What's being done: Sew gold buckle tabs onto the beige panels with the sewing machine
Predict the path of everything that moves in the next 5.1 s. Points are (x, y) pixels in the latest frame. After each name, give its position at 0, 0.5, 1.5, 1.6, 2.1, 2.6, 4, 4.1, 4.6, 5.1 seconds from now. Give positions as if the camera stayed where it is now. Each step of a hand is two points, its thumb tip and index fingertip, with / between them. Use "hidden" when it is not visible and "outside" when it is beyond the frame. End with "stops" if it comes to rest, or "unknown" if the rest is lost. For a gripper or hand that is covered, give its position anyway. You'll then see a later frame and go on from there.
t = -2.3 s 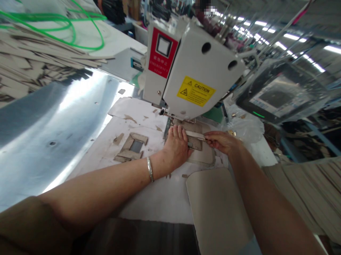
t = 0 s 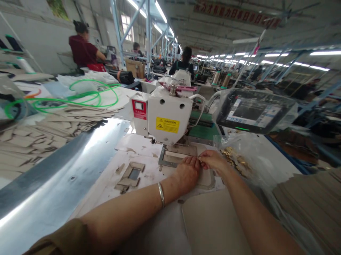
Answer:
beige panel: (191, 169) (189, 169) (190, 170) (189, 170) (176, 166) (160, 161) (187, 166) (188, 168) (204, 168) (228, 190)
beige tab with gold buckle: (182, 157) (185, 157) (185, 157) (184, 157) (172, 154) (156, 149) (184, 153) (185, 156) (203, 156) (233, 182)
left hand: (199, 171)/(201, 162) (177, 170)/(174, 157) (173, 171)/(171, 158) (173, 170)/(170, 160) (158, 159)/(155, 158) (141, 151)/(141, 152) (172, 174)/(173, 173) (175, 180)/(175, 180) (182, 192)/(182, 189) (203, 177)/(203, 171)
right hand: (199, 159)/(200, 158) (198, 159)/(201, 158) (200, 159)/(202, 161) (200, 159)/(201, 162) (186, 156)/(187, 158) (171, 152)/(172, 154) (200, 156)/(201, 158) (202, 159)/(204, 161) (214, 151)/(216, 154) (268, 183)/(267, 177)

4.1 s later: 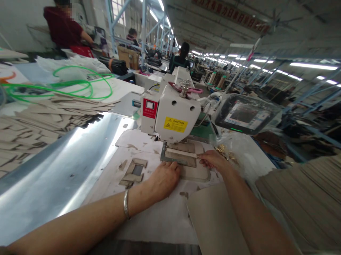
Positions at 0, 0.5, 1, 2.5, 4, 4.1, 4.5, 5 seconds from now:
beige panel: (186, 164) (202, 164) (226, 183) hidden hidden hidden hidden hidden
beige tab with gold buckle: (183, 153) (200, 153) (230, 176) hidden hidden hidden hidden hidden
beige panel: (216, 219) (216, 219) (216, 219) (227, 241) (193, 170) (188, 162) (184, 162) (185, 162)
left hand: (176, 176)/(176, 175) (184, 186)/(183, 183) (206, 172)/(203, 167) outside/(216, 234) (182, 209)/(185, 190) (181, 206)/(181, 181) (178, 200)/(173, 175) (179, 196)/(175, 173)
right hand: (199, 156)/(201, 158) (210, 149)/(212, 152) (258, 176)/(256, 172) outside unknown

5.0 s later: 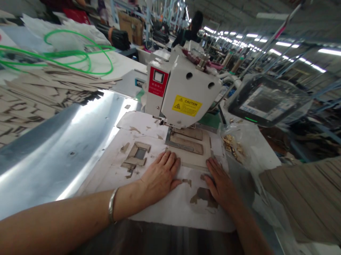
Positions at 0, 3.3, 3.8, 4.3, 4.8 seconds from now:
beige panel: (190, 149) (194, 152) (194, 152) (197, 155) (194, 154)
beige tab with gold buckle: hidden (193, 149) (187, 141) (194, 146) (191, 141)
left hand: (182, 182)/(179, 160) (180, 151)/(184, 151) (196, 155)/(200, 149) (193, 161)/(193, 144) (192, 158)/(185, 139)
right hand: (206, 177)/(205, 162) (208, 149)/(206, 150) (201, 156)/(198, 144) (200, 147)/(204, 152) (197, 140)/(202, 144)

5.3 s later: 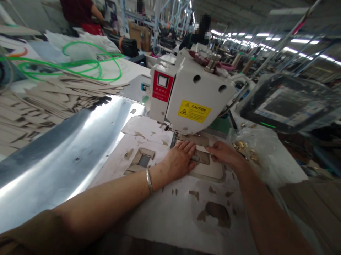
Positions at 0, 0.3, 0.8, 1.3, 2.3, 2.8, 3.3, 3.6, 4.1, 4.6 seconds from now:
beige panel: (201, 162) (200, 162) (200, 163) (199, 163) (202, 163) (204, 164) (202, 165) (202, 164) (200, 162) (182, 157)
beige tab with gold buckle: (197, 148) (196, 149) (198, 146) (197, 148) (198, 148) (199, 148) (196, 149) (195, 148) (195, 148) (180, 143)
left hand: (198, 163)/(196, 146) (203, 164)/(204, 149) (202, 165)/(203, 148) (202, 165)/(203, 147) (202, 165)/(203, 149) (202, 165)/(202, 149) (198, 163)/(195, 151) (188, 161)/(186, 150) (183, 156)/(183, 152) (170, 153)/(166, 147)
right hand: (205, 148)/(211, 151) (204, 149)/(211, 153) (207, 147)/(212, 150) (208, 150)/(213, 149) (207, 151)/(211, 148) (208, 150)/(211, 150) (209, 150)/(211, 150) (210, 151)/(211, 149) (209, 151)/(211, 152) (192, 147)/(195, 148)

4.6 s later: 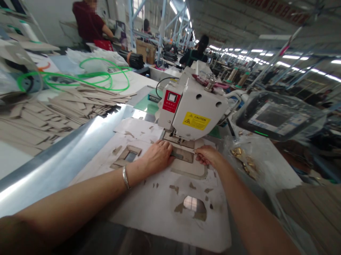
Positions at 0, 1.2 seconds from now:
beige panel: (186, 160) (196, 160)
beige tab with gold buckle: (183, 148) (192, 149)
left hand: (174, 157)/(170, 152) (180, 160)/(183, 156)
right hand: (194, 152)/(196, 154) (204, 152)/(205, 154)

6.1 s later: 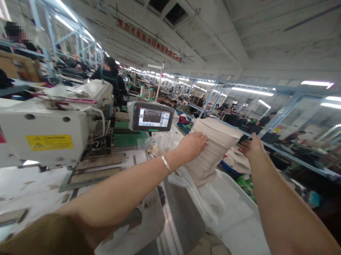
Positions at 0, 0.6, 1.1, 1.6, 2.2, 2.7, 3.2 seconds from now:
bunch of beige panels: (220, 130) (220, 131) (223, 132) (221, 106) (172, 190) (105, 228) (111, 226)
left hand: (205, 145)/(204, 145) (226, 142)/(225, 133) (223, 139)/(227, 128) (223, 106)/(215, 102) (158, 158)/(158, 158) (65, 204)/(90, 183) outside/(77, 224)

